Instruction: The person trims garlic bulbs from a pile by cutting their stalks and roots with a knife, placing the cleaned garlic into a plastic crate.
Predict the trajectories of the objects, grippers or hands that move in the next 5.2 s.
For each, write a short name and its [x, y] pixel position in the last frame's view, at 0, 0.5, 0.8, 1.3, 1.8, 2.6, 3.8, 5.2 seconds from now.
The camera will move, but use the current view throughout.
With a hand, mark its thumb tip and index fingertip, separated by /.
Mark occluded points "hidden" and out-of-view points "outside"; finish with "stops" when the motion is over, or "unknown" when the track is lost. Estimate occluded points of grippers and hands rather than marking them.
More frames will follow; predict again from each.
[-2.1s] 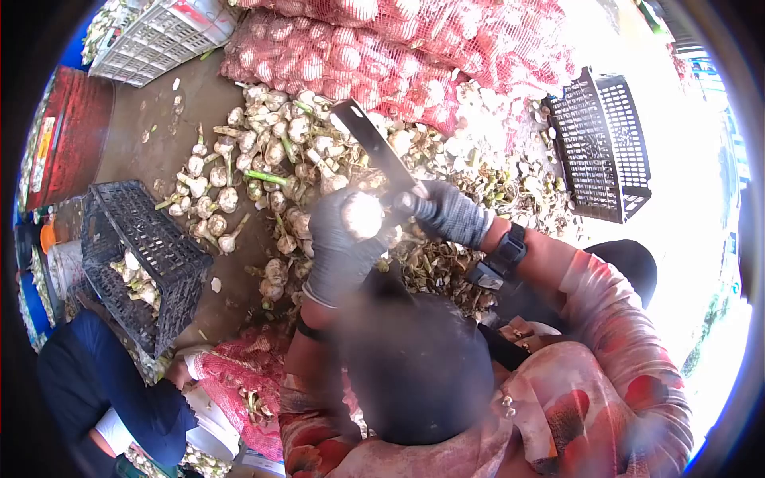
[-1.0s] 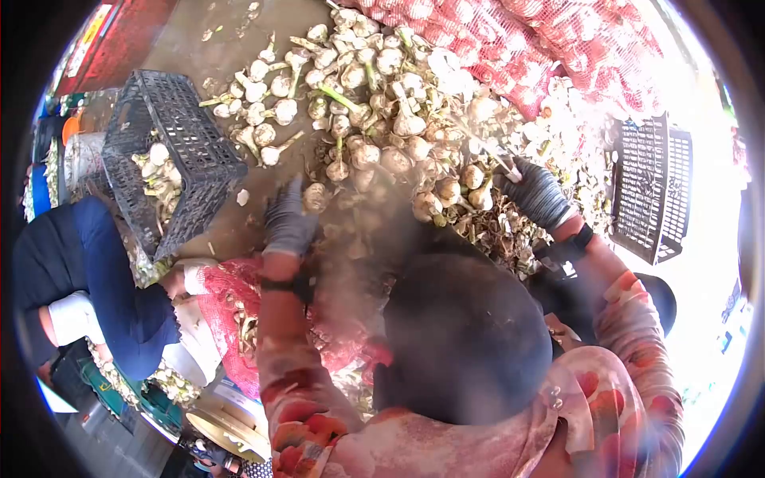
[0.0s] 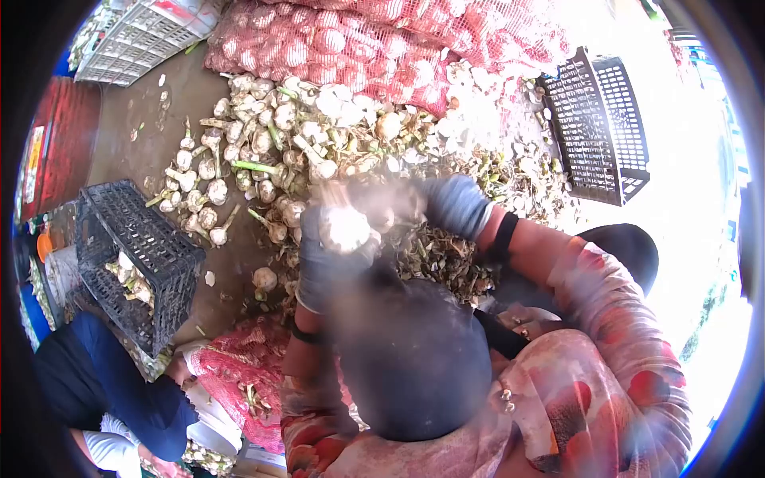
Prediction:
broad-bladed knife: [365, 195] [363, 171] [338, 208] [403, 150] [352, 204] [362, 120] [413, 142] [378, 212]
garlic bulb: [344, 228] [357, 213] [358, 234] [113, 307] hidden hidden hidden hidden
garlic bulb: hidden hidden hidden hidden [256, 225] [321, 185] [113, 318] hidden
left hand: [372, 252]/[347, 211] [359, 200]/[336, 168] [336, 220]/[337, 207] [184, 262]/[180, 246] [261, 224]/[256, 218] [344, 208]/[333, 173] [151, 321]/[153, 279] [303, 311]/[293, 287]
right hand: [424, 202]/[418, 188] [369, 230]/[360, 189] [392, 215]/[401, 195] [427, 176]/[440, 172] [393, 217]/[402, 199] [360, 188]/[362, 201] [449, 168]/[453, 153] [421, 221]/[421, 204]

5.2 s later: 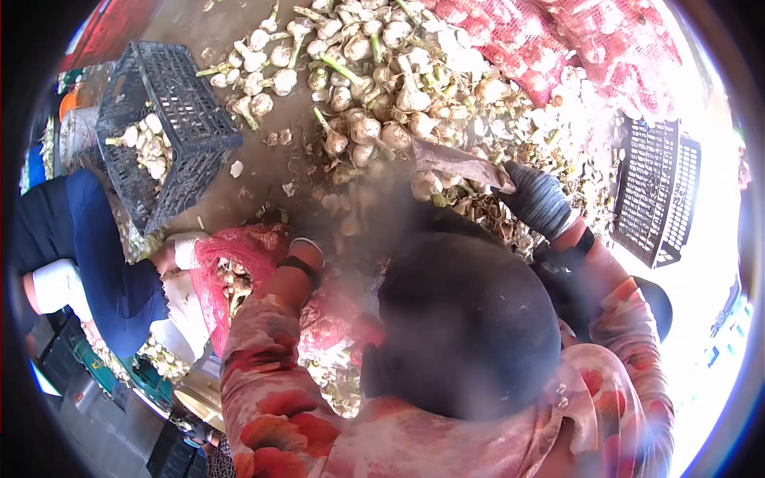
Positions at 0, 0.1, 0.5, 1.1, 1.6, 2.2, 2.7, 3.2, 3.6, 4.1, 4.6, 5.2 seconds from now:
broad-bladed knife: [460, 164] [461, 159] [472, 140] [418, 114] [426, 185] [467, 118] [518, 124] [440, 163] [474, 112] [472, 70] [427, 171] [530, 106]
garlic bulb: hidden hidden [331, 180] [419, 158] [418, 155] [443, 149] [167, 139] hidden hidden hidden hidden hidden
garlic bulb: hidden hidden hidden hidden hidden hidden hidden hidden [418, 147] [446, 108] [435, 134] [137, 133]
left hand: [328, 235]/[327, 206] [335, 224]/[332, 200] [330, 198]/[329, 186] [428, 163]/[430, 132] [427, 201]/[433, 166] [460, 162]/[446, 111] [159, 156]/[186, 107] [375, 133]/[379, 114] [421, 152]/[422, 137] [460, 139]/[444, 95] [430, 173]/[441, 153] [209, 103]/[233, 86]
right hand: [499, 190]/[504, 175] [498, 188]/[504, 172] [494, 181]/[500, 167] [465, 171]/[468, 142] [490, 191]/[483, 170] [458, 163]/[459, 137] [523, 158]/[527, 159] [486, 188]/[490, 173] [486, 166]/[499, 155] [463, 133]/[461, 143] [504, 181]/[499, 171] [542, 147]/[551, 144]

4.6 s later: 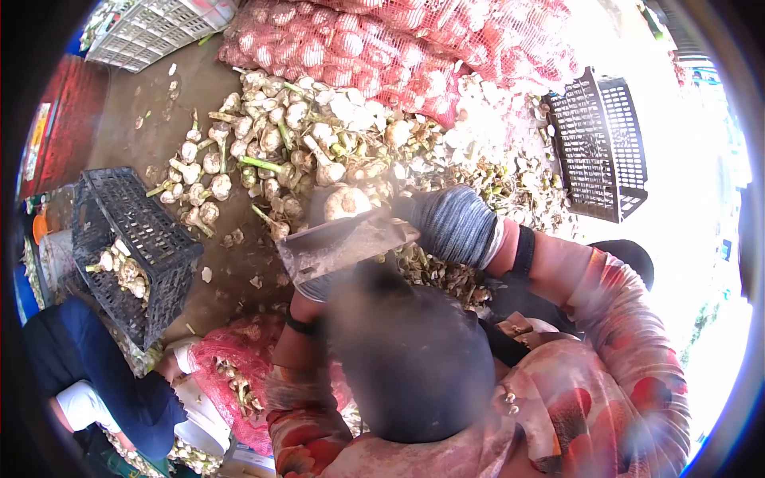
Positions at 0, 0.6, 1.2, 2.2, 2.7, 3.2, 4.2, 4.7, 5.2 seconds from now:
broad-bladed knife: [345, 244] [432, 136] [393, 170] [370, 128] [346, 236] [421, 151] [327, 230] [322, 156] [407, 186]
garlic bulb: [345, 206] [113, 272] hidden hidden hidden hidden hidden hidden hidden
garlic bulb with long green stalk: [288, 173] [288, 173] [273, 168] [333, 179] [345, 194] [322, 226] hidden hidden hidden
garlic bulb: hidden hidden hidden hidden hidden hidden [278, 217] [341, 203] [312, 218]
left hand: [356, 240]/[361, 217] [161, 236]/[175, 214] [276, 160]/[268, 161] [353, 197]/[361, 185] [355, 238]/[351, 211] [352, 244]/[324, 206] [279, 222]/[275, 216] [347, 210]/[340, 198] [333, 209]/[318, 196]
right hand: [416, 226]/[409, 218] [455, 170]/[465, 162] [431, 194]/[434, 181] [373, 196]/[381, 198] [419, 216]/[406, 205] [457, 171]/[457, 154] [386, 225]/[386, 215] [369, 208]/[383, 178] [415, 215]/[429, 209]

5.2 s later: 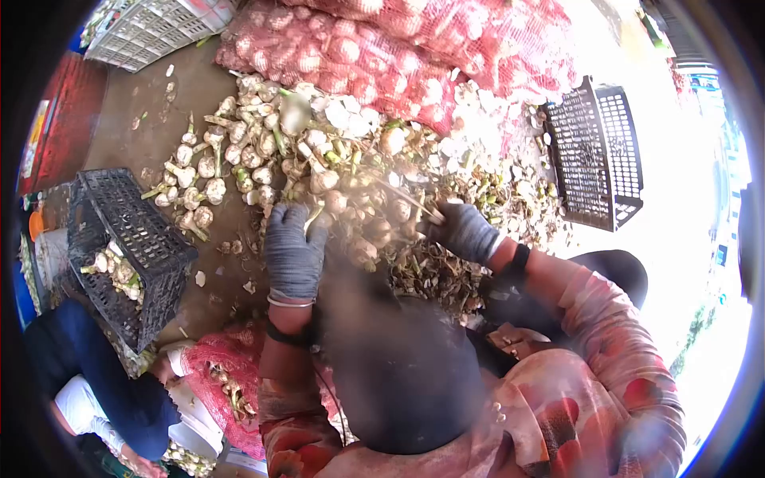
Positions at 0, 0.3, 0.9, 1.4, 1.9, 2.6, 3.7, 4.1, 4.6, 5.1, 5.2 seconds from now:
broad-bladed knife: [400, 196] [354, 126] [331, 243] [364, 244] [394, 175] [357, 198] [383, 192] [383, 199] [334, 208] [378, 187] [370, 200]
garlic bulb: [305, 227] [321, 202] [326, 207] [342, 227] [99, 295] hidden hidden hidden hidden hidden hidden
left hand: [325, 219]/[311, 206] [343, 211]/[317, 178] [330, 239]/[329, 222] [351, 247]/[352, 225] [190, 211]/[191, 194] [192, 212]/[203, 204] [89, 277]/[105, 244] [271, 197]/[269, 186] [264, 220]/[263, 204] [240, 214]/[234, 203] [272, 219]/[261, 209]
right hand: [408, 225]/[422, 219] [351, 211]/[363, 207] [404, 227]/[395, 215] [409, 216]/[399, 205] [429, 199]/[435, 186] [405, 211]/[410, 195] [421, 215]/[425, 198] [421, 219]/[429, 207] [386, 226]/[390, 209] [406, 213]/[416, 198] [404, 220]/[415, 204]

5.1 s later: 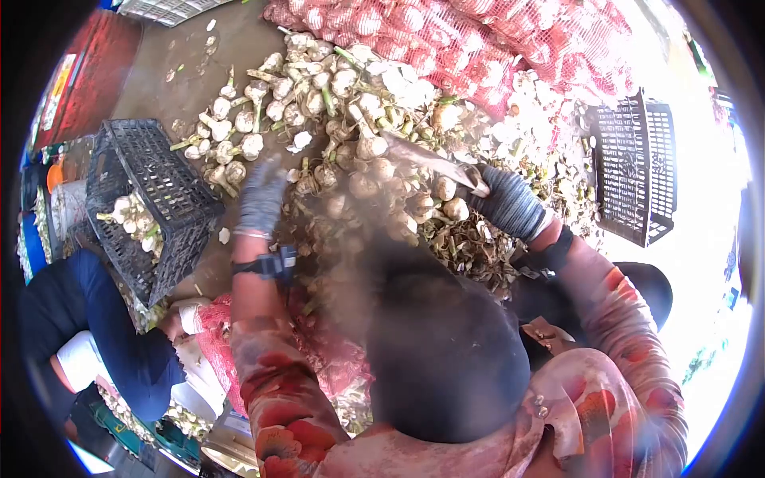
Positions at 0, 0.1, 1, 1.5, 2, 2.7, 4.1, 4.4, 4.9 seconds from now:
broad-bladed knife: [433, 160] [423, 172] [416, 182] [366, 204] [463, 116] [392, 182] [377, 207] [386, 217] [466, 122]
garlic bulb: hidden hidden [328, 174] [352, 166] [385, 206] [408, 217] hidden hidden hidden
garlic bulb: hidden hidden hidden hidden hidden hidden [365, 166] [377, 175] [392, 194]
left hand: [278, 171]/[272, 160] [310, 181]/[299, 169] [340, 186]/[314, 169] [346, 205]/[343, 179] [415, 216]/[385, 159] [395, 190]/[397, 167] [383, 195]/[350, 153] [384, 206]/[360, 166] [428, 216]/[393, 165]
right hand: [460, 191]/[470, 177] [456, 198]/[467, 184] [455, 209]/[463, 192] [444, 202]/[434, 183] [492, 156]/[490, 151] [450, 198]/[454, 176] [452, 207]/[443, 193] [463, 212]/[453, 198] [489, 159]/[482, 158]

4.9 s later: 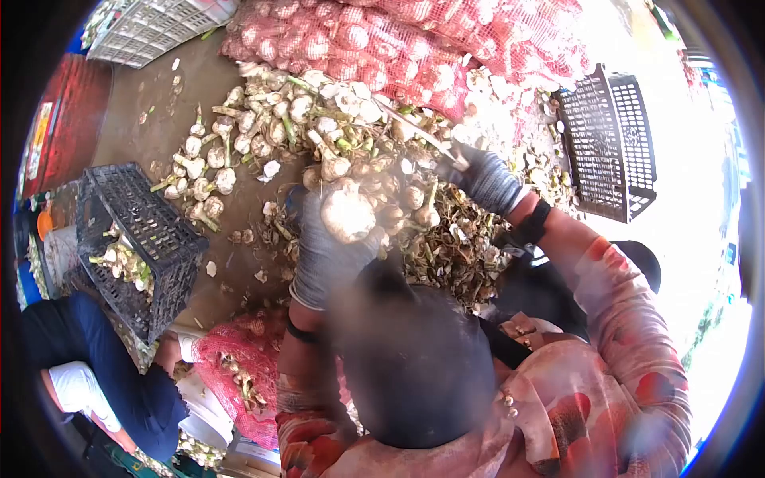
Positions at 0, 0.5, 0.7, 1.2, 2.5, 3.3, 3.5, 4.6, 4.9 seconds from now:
broad-bladed knife: [418, 131] [344, 188] [373, 194] [415, 145] [374, 97] [347, 235] [349, 232] [398, 175] [366, 174]
garlic bulb: [348, 214] [369, 213] [361, 217] hidden hidden hidden hidden hidden hidden
garlic bulb: hidden hidden hidden hidden [344, 197] [348, 190] [348, 193] [110, 269] hidden
garlic bulb with pale stalk: [335, 166] [335, 166] [335, 166] [335, 166] [335, 166] [335, 166] [335, 166] [321, 159] [335, 189]
left hand: [386, 230]/[345, 186] [366, 205]/[359, 179] [352, 201]/[351, 185] [265, 196]/[264, 174] [365, 212]/[339, 160] [362, 215]/[342, 180] [367, 219]/[345, 183] [329, 151]/[322, 149] [335, 193]/[328, 180]
right hand: [444, 164]/[440, 164] [389, 221]/[392, 188] [421, 200]/[426, 184] [441, 176]/[454, 166] [379, 179]/[395, 179] [419, 216]/[408, 205] [420, 212]/[408, 200] [440, 191]/[447, 180] [420, 180]/[423, 174]

